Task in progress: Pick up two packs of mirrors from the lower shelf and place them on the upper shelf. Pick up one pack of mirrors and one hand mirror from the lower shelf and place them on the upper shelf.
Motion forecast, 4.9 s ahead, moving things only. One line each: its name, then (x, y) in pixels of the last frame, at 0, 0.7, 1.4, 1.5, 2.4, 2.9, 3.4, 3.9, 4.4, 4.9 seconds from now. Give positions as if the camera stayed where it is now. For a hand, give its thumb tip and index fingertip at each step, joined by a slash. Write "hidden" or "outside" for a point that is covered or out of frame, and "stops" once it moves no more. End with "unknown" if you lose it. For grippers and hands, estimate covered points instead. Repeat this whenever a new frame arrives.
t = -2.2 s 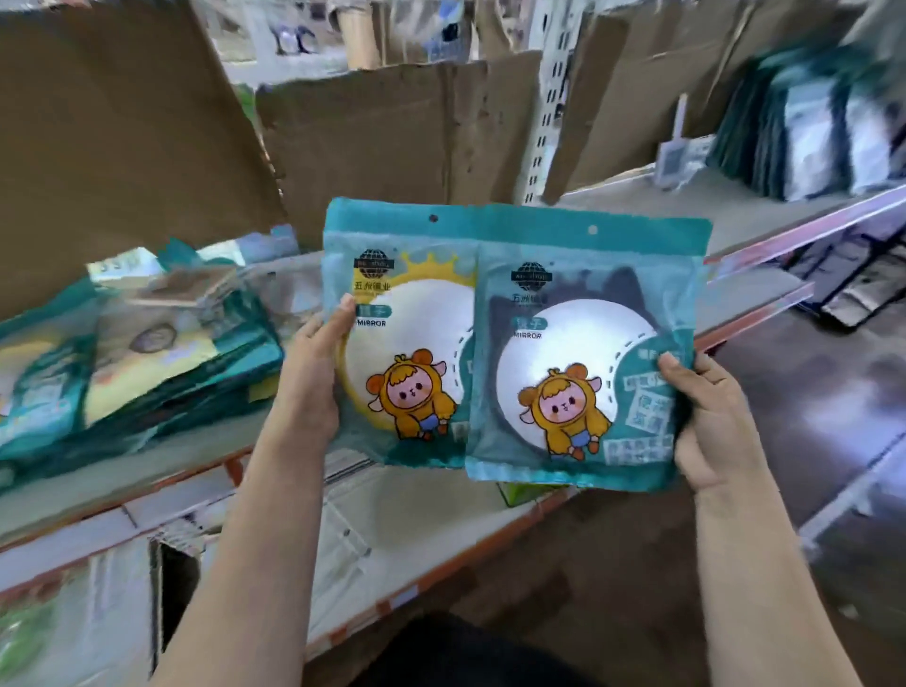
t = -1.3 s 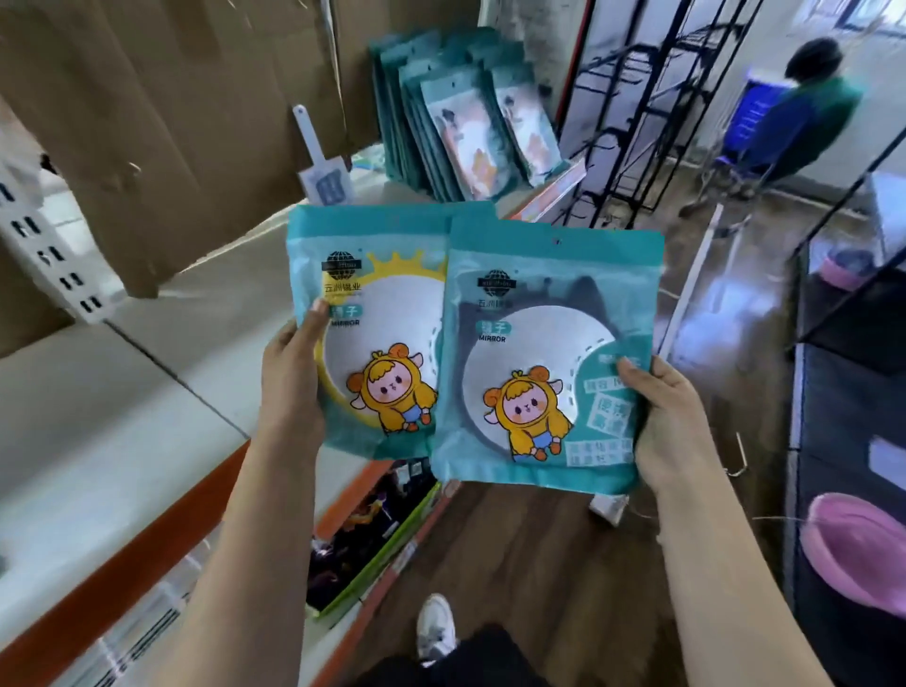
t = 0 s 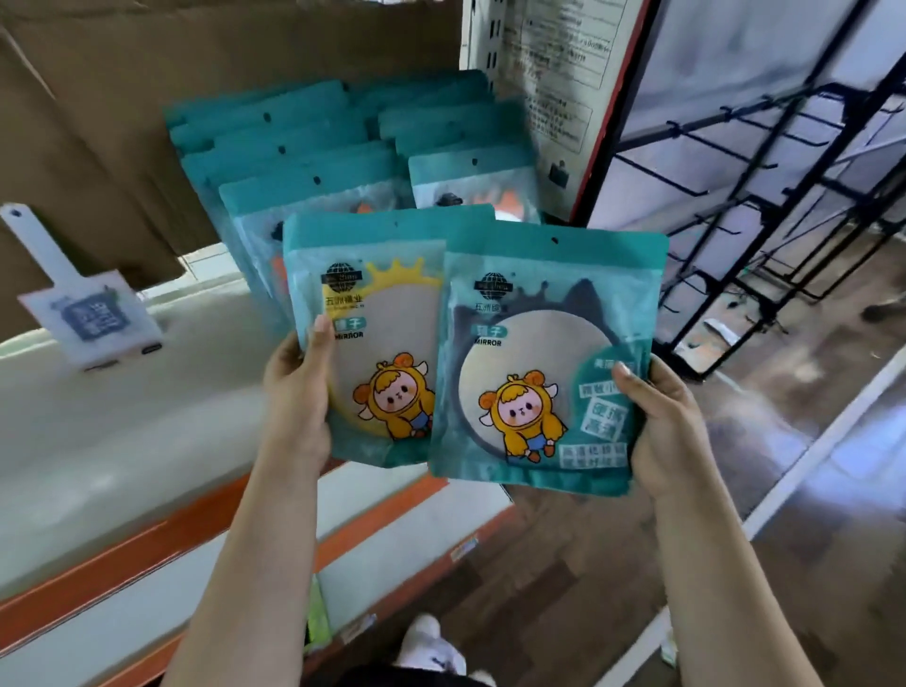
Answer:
teal pack with yellow mirror: (379, 337) (382, 230) (368, 268) (373, 259) (327, 227) (336, 210) (374, 225) (374, 225) (374, 225) hidden
teal pack with gray mirror: (545, 357) (517, 212) (493, 223) (501, 214) (486, 175) (485, 163) (507, 171) (507, 171) hidden hidden
left hand: (328, 314)/(335, 313) (337, 218)/(328, 216) (323, 271)/(281, 285) (342, 276)/(283, 276) (380, 300)/(336, 273) (372, 267)/(343, 261) (394, 290)/(347, 249) (343, 366)/(270, 339) (29, 641)/outside unknown
right hand: (608, 365)/(605, 354) (563, 224)/(560, 217) (533, 223)/(551, 193) (534, 226)/(559, 186) (459, 267)/(490, 192) (458, 253)/(488, 181) (465, 270)/(486, 210) (421, 326)/(413, 278) (191, 465)/(178, 394) outside

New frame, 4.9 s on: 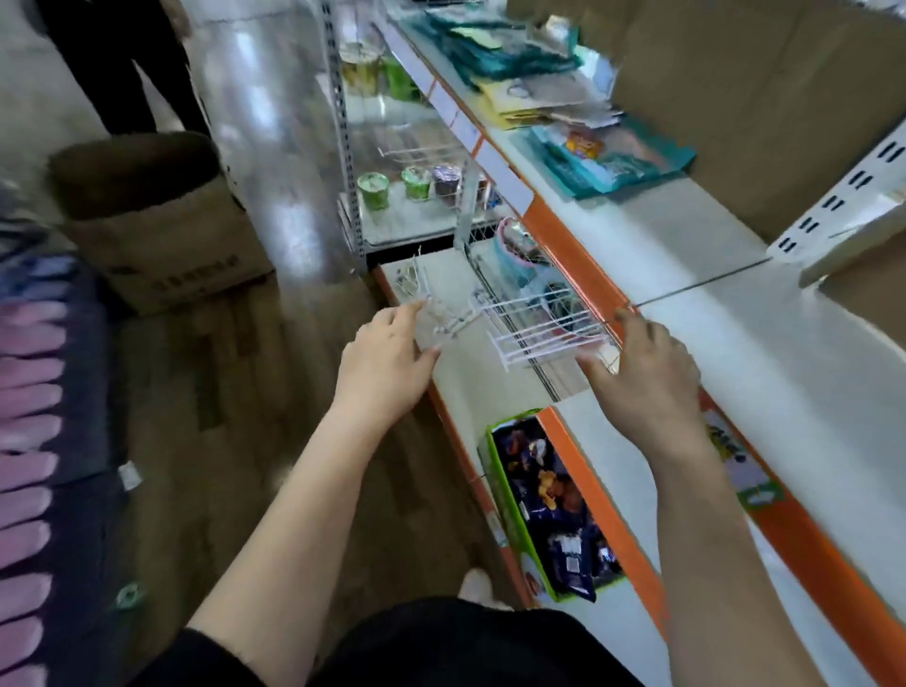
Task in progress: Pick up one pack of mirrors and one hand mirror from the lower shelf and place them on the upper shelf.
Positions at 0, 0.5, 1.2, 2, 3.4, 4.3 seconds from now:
left hand: (437, 339)/(417, 292) (321, 270)/(292, 232) (279, 164)/(252, 133) (269, 74)/(262, 46) (420, 18)/(422, 6) outside/(418, 5)
right hand: (580, 348)/(620, 310) (434, 236)/(453, 206) (369, 136)/(387, 115) (339, 44)/(359, 28) (465, 30)/(505, 39) (467, 34)/(472, 44)

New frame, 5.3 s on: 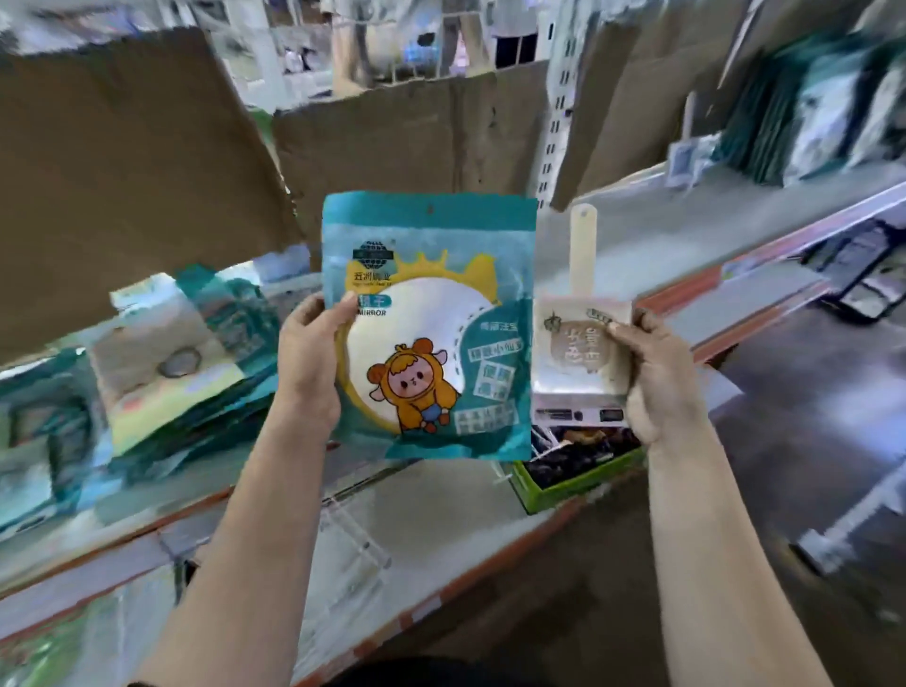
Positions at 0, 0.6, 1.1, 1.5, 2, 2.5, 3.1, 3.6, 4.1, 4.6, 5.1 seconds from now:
teal pack with yellow mirror: (429, 326) (769, 334) (874, 233) (821, 195) (789, 147) (796, 156) (780, 145) (819, 136) outside outside outside
cream square hand mirror: (582, 351) (902, 405) outside outside (837, 182) (776, 168) (744, 179) (768, 170) (794, 160) stops
left hand: (360, 300)/(358, 300) (699, 291)/(707, 295) (819, 206)/(822, 209) (765, 176)/(771, 180) (731, 152)/(732, 157) (731, 170)/(742, 168) (716, 159)/(728, 159) (753, 148)/(765, 151) (891, 121)/(890, 134) (888, 134)/(876, 140) (875, 175)/(854, 143)
right hand: (599, 329)/(603, 310) outside outside outside (846, 184)/(857, 168) (781, 168)/(789, 154) (753, 173)/(758, 164) (832, 136)/(814, 149) outside outside outside

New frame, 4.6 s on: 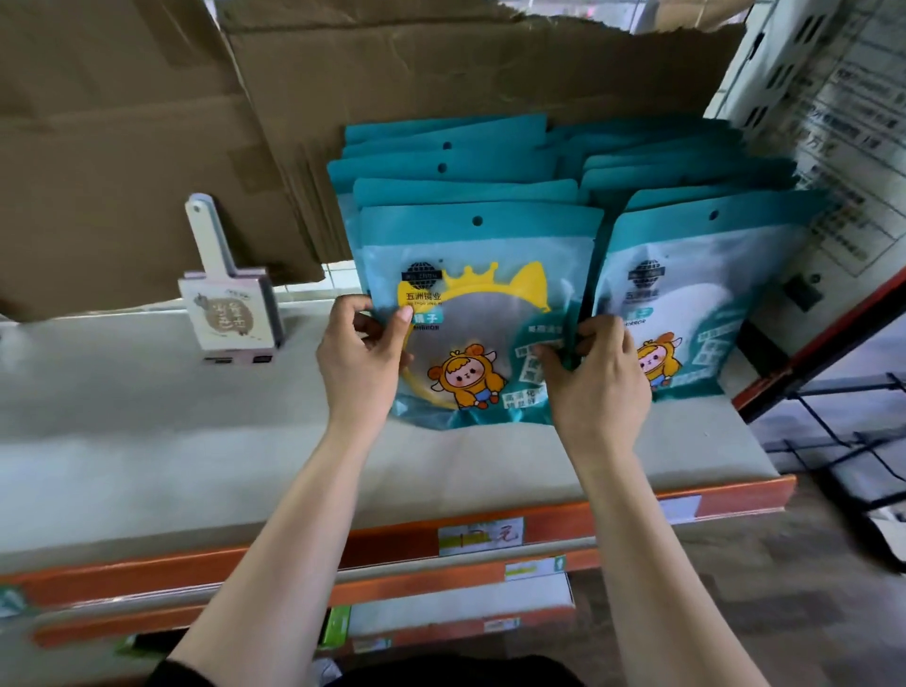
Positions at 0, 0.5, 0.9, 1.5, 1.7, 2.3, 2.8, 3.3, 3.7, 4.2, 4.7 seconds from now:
teal pack with yellow mirror: (476, 314) (521, 307) (507, 330) stops
left hand: (406, 303)/(383, 309) (392, 375)/(343, 303) (158, 457)/(74, 390) outside outside outside outside outside outside outside outside
right hand: (543, 342)/(583, 328) (477, 362)/(493, 333) (231, 445)/(260, 361) outside outside outside outside outside outside outside outside

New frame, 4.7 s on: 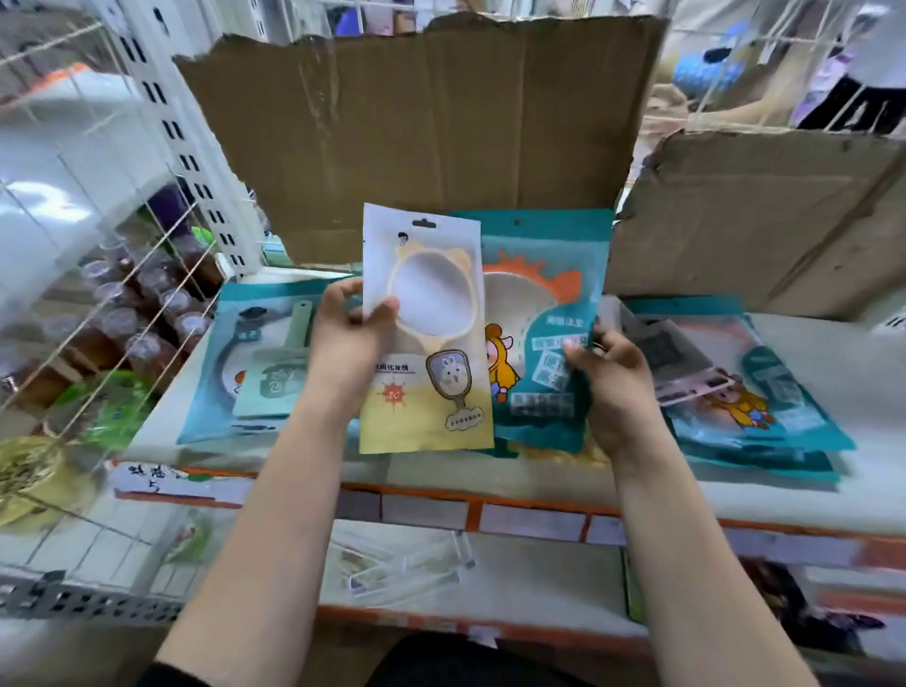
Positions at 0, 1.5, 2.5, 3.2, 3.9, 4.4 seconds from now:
white and yellow packaged hand mirror: (423, 330) outside outside outside outside outside
teal pack with orange mirror: (531, 329) outside outside outside outside outside
left hand: (398, 294)/(377, 283) outside outside outside outside outside
right hand: (560, 346)/(552, 330) outside outside outside outside outside

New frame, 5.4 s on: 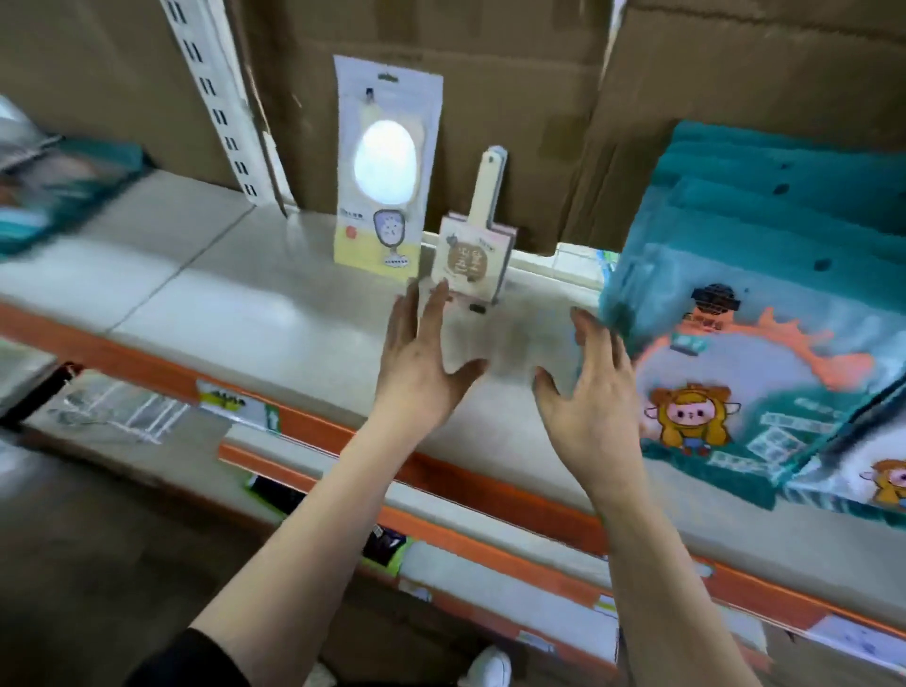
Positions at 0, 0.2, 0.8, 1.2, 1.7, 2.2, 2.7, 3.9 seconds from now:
teal pack with orange mirror: (57, 184) (57, 184) (57, 184) (57, 184) (57, 184) (57, 184) (71, 257) (75, 254)
left hand: (485, 349)/(439, 269) (330, 349)/(286, 285) outside outside outside outside outside outside
right hand: (538, 368)/(569, 311) (411, 371)/(451, 303) outside/(26, 303) outside outside outside outside outside

